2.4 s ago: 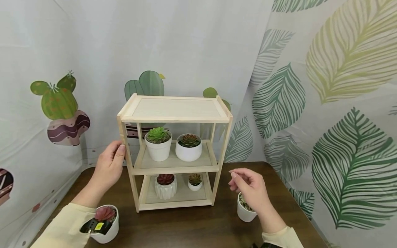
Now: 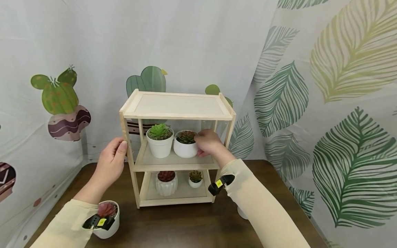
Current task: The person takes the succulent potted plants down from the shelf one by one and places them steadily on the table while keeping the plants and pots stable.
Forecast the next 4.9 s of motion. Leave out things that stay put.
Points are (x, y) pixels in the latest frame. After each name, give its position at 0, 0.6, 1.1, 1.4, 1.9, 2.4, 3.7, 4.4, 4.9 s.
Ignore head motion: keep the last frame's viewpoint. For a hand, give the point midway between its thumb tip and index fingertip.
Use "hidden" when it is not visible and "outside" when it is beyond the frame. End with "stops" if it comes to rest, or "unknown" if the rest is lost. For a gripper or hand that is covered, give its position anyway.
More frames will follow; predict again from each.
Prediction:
round white pot with orange-green succulent: (185, 144) (185, 144) (185, 144) (184, 144) (184, 144) (185, 143) (185, 134) (185, 142) (190, 151)
right hand: (192, 135) (191, 139) (190, 138) (190, 138) (191, 137) (191, 136) (193, 125) (192, 133) (197, 142)

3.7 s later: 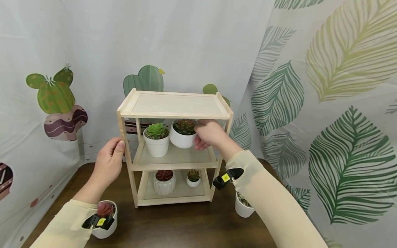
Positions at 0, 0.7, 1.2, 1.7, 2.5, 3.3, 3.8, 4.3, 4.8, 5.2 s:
round white pot with orange-green succulent: (183, 134) (182, 141) (187, 150) (199, 154) (218, 161) (233, 168) (250, 165) (266, 165) (277, 168) (279, 175)
right hand: (190, 125) (190, 132) (195, 141) (205, 144) (224, 151) (239, 159) (257, 157) (274, 158) (285, 164) (287, 171)

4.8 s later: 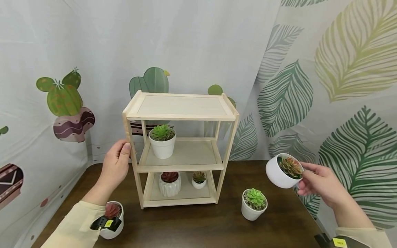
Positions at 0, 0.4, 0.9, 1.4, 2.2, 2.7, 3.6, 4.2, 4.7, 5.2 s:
round white pot with orange-green succulent: (285, 171) (287, 177) (285, 186) (284, 194) (282, 205) (282, 207) (280, 209) stops
right hand: (293, 166) (295, 174) (293, 184) (292, 193) (289, 204) stops

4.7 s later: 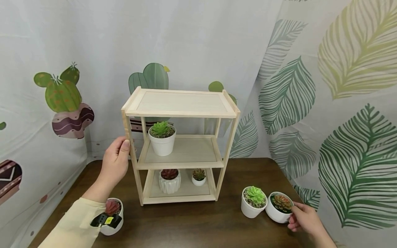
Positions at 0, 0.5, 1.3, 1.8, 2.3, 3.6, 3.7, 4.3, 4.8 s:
left hand: (127, 141) (127, 141) (127, 141) (127, 141) (125, 145) (112, 127) (114, 127) (154, 131) (148, 128)
right hand: (287, 205) (288, 205) (292, 201) (287, 197) (274, 192) (270, 193) (270, 194) (268, 196) (263, 197)

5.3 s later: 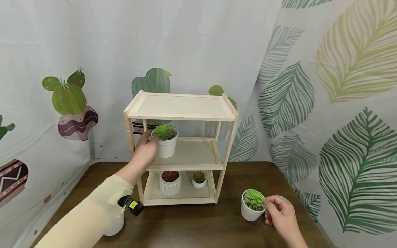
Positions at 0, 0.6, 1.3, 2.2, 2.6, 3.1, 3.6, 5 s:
tapered white pot with green succulent: (165, 141) (169, 141) (171, 143) (174, 144) (174, 144) (179, 144) (178, 146) (157, 157)
left hand: (148, 131) (154, 132) (155, 133) (157, 133) (161, 135) (164, 136) (163, 134) (143, 147)
right hand: (258, 200) (252, 198) (232, 161) (221, 152) stops

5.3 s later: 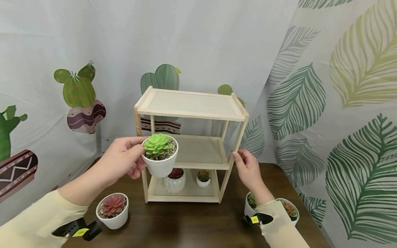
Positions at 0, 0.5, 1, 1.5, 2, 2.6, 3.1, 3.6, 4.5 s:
tapered white pot with green succulent: (160, 156) (147, 158) (131, 158) (114, 155) (98, 157) (86, 171) (81, 179) (79, 189) (79, 202)
left hand: (146, 144) (133, 146) (116, 146) (96, 145) (82, 148) (71, 163) (62, 174) (61, 184) (59, 199)

